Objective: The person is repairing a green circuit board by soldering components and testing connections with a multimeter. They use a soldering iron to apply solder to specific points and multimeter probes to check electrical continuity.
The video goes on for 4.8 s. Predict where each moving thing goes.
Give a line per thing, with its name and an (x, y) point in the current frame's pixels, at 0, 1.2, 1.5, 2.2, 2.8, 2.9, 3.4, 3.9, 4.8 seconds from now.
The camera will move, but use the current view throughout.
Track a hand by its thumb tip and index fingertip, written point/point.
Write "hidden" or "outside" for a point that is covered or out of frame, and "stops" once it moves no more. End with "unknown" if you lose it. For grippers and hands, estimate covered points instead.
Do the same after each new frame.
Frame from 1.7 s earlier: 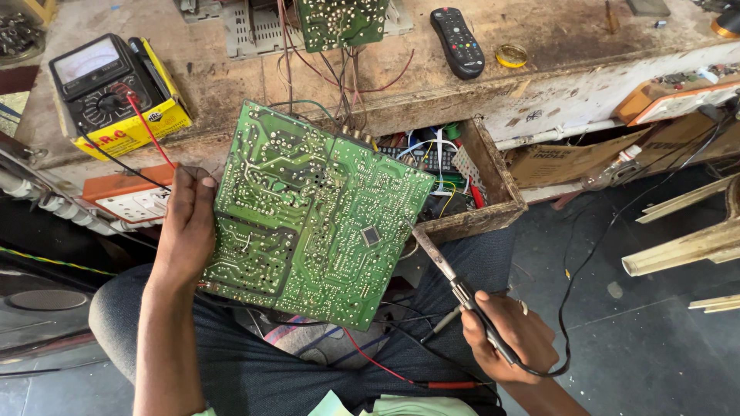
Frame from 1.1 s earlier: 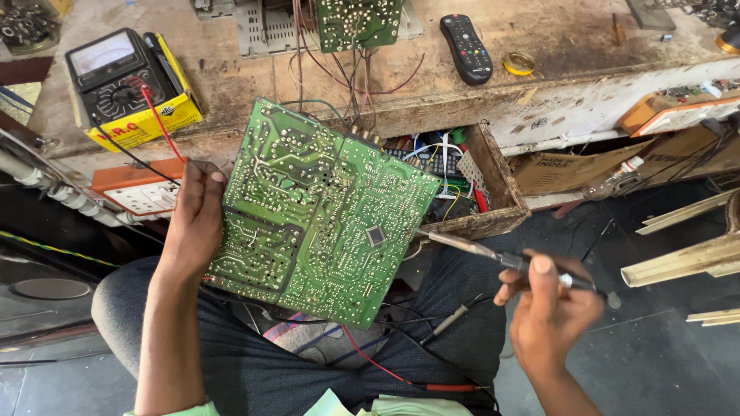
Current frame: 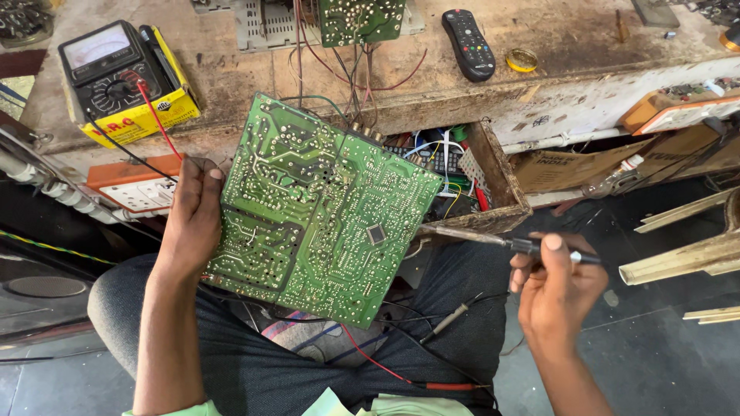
large green circuit board: (320, 213) (321, 212) (319, 207) (297, 208) stops
soldering iron: (512, 244) (526, 253) (657, 192) (517, 150) (435, 155) (436, 154) (443, 152) (439, 153) (446, 159)
left hand: (215, 171)/(222, 175) (216, 169)/(224, 174) (209, 168)/(198, 152) (396, 345)/(390, 347) (382, 344)/(380, 346) (379, 341)/(377, 343) (376, 334)/(370, 337) stops
right hand: (551, 242)/(536, 242) (568, 262)/(563, 255) (699, 205)/(678, 205) (466, 195)/(500, 168) (404, 210)/(417, 178) (405, 209)/(418, 176) (408, 208)/(428, 173) (404, 208)/(425, 173) (406, 211)/(433, 178)

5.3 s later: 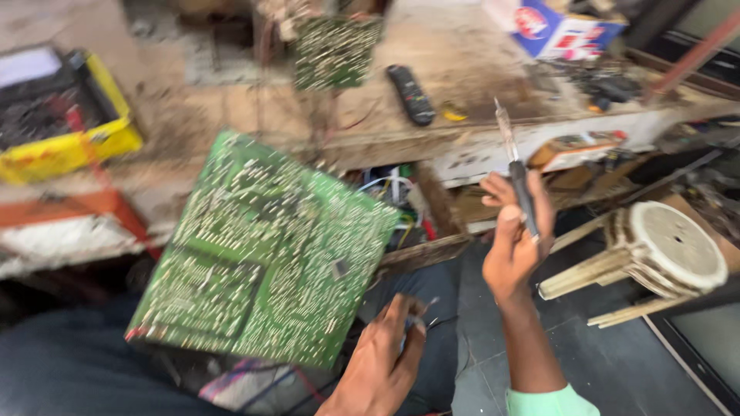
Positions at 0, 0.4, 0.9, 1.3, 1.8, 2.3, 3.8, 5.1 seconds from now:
soldering iron: (517, 170) (627, 95) (592, 76) hidden hidden hidden hidden hidden
red multimeter probe: (417, 410) (417, 410) (417, 410) (417, 410) outside (431, 371) (397, 298) (399, 298)
grey-black multimeter probe: (409, 343) (409, 343) (409, 343) (409, 343) (414, 342) (375, 374) (346, 322) (346, 320)
left hand: (421, 333)/(410, 302) (434, 240)/(444, 200) (448, 243)/(447, 221) (402, 331)/(423, 303) (410, 360)/(420, 327) (375, 395)/(403, 380) (375, 295)/(384, 260) (373, 291)/(382, 259)
right hand: (512, 214)/(531, 180) (639, 94)/(636, 90) (611, 74)/(605, 78) unknown

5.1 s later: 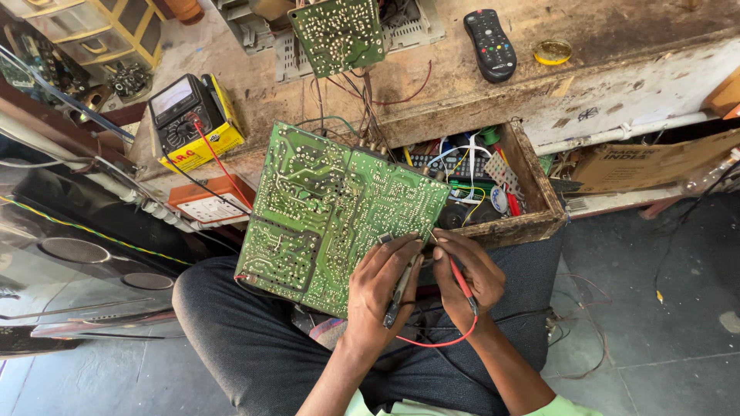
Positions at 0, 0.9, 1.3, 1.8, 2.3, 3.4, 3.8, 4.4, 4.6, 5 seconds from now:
large green circuit board: (341, 220) (341, 220) (341, 220) (341, 220) (341, 220) (342, 221) (338, 227) (250, 210) (212, 195) (198, 187)
red multimeter probe: (459, 278) (451, 290) (465, 280) (458, 270) (460, 272) (478, 270) (474, 267) (303, 264) (249, 224) (233, 202)
grey-black multimeter probe: (399, 291) (398, 299) (401, 301) (404, 302) (405, 301) (406, 316) (413, 317) (177, 267) (108, 225) (84, 217)
left hand: (413, 268)/(418, 240) (412, 293)/(415, 250) (416, 287)/(422, 250) (418, 280)/(423, 248) (417, 285)/(423, 248) (424, 288)/(428, 255) (417, 290)/(422, 255) (240, 242)/(200, 193) (172, 206)/(134, 150) (144, 205)/(111, 143)
right hand: (437, 249)/(439, 237) (442, 253)/(444, 242) (455, 251)/(461, 238) (441, 251)/(447, 236) (441, 247)/(444, 237) (468, 244)/(466, 232) (457, 248)/(455, 231) (286, 234)/(280, 213) (220, 195)/(217, 173) (188, 177)/(171, 138)

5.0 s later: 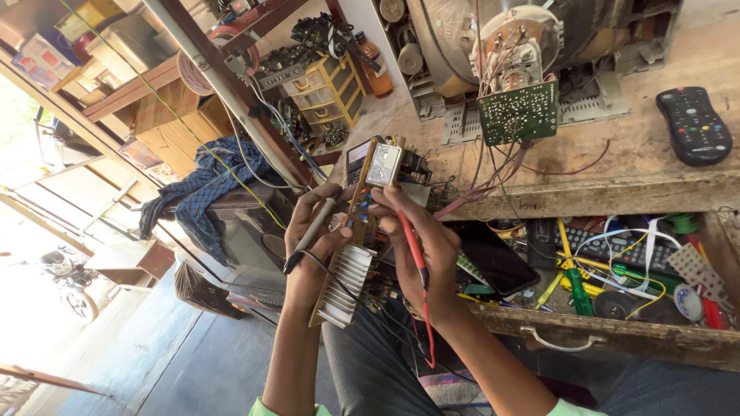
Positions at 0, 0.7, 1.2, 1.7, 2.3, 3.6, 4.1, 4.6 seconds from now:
large green circuit board: (370, 225) (361, 221) (357, 224) (357, 223) (354, 226) (458, 265) (473, 276) (484, 276)
red multimeter probe: (412, 244) (388, 247) (380, 242) (371, 236) (364, 245) (570, 338) (650, 361) (638, 369)
grey-black multimeter probe: (310, 233) (298, 230) (295, 231) (294, 230) (294, 234) (486, 347) (544, 370) (533, 360)
left hand: (346, 233)/(334, 187) (330, 231)/(320, 187) (325, 230)/(318, 187) (325, 232)/(318, 190) (325, 232)/(316, 192) (509, 325)/(502, 278) (560, 351)/(564, 308) (557, 339)/(556, 310)
right hand: (384, 219)/(384, 190) (358, 232)/(354, 202) (362, 226)/(366, 211) (351, 220)/(354, 202) (349, 224)/(345, 206) (545, 308)/(547, 278) (600, 327)/(614, 310) (617, 346)/(633, 324)

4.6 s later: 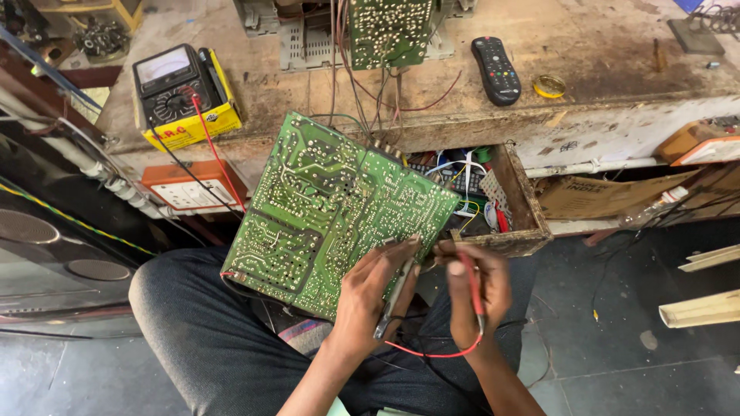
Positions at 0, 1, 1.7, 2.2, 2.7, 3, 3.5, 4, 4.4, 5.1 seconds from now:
red multimeter probe: (472, 281) (457, 279) (454, 281) (452, 282) (462, 285) (461, 282) (461, 281) (463, 284) (457, 280) (464, 280)
grey-black multimeter probe: (394, 297) (404, 297) (396, 309) (393, 312) (404, 301) (403, 300) (403, 296) (406, 295) (399, 297) (406, 294)
left hand: (412, 271)/(411, 244) (417, 278)/(426, 244) (409, 299)/(417, 256) (407, 289)/(414, 257) (416, 296)/(423, 256) (416, 284)/(423, 251) (418, 273)/(424, 245) (418, 279)/(425, 249) (409, 289)/(418, 251) (417, 279)/(425, 247)
right hand: (456, 265)/(468, 243) (440, 261)/(445, 242) (435, 262)/(442, 250) (433, 263)/(440, 247) (443, 264)/(448, 251) (441, 263)/(447, 247) (441, 262)/(447, 247) (441, 261)/(448, 248) (436, 261)/(443, 249) (444, 260)/(450, 245)

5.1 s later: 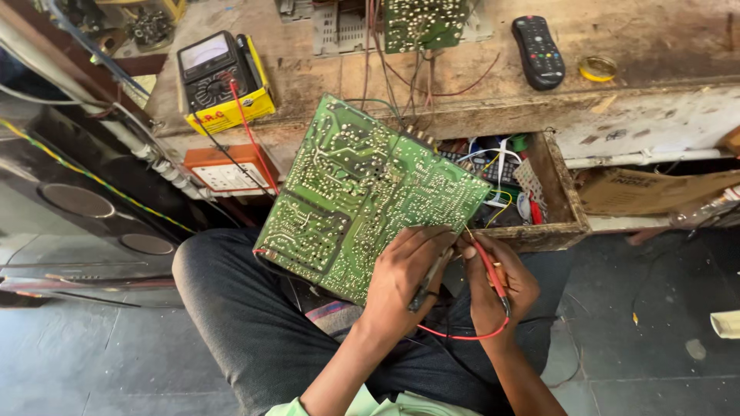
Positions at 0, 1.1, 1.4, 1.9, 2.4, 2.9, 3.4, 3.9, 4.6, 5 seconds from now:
large green circuit board: (369, 203) (369, 203) (369, 203) (369, 203) (369, 213) (394, 201) (326, 211) (305, 236) (327, 246) (278, 252)
red multimeter probe: (490, 272) (488, 269) (481, 267) (497, 288) (450, 307) (488, 349) (396, 370) (267, 374) (274, 336) (286, 277)
grey-black multimeter probe: (429, 281) (429, 283) (423, 282) (400, 277) (291, 217) (237, 232) (260, 240) (222, 274) (163, 326) (222, 299)
left hand: (441, 267)/(451, 235) (446, 267)/(456, 241) (436, 274)/(446, 241) (409, 265)/(410, 232) (299, 174)/(289, 156) (241, 182)/(267, 163) (252, 208)/(282, 188) (273, 232)/(306, 227) (171, 278)/(195, 271) (244, 264)/(247, 245)
right hand: (470, 250)/(477, 235) (468, 249)/(475, 233) (459, 248)/(465, 232) (473, 258)/(476, 238) (410, 306)/(434, 262) (434, 336)/(466, 289) (340, 369)/(322, 361) (256, 370)/(233, 364) (280, 341)/(246, 318) (266, 293)/(273, 236)

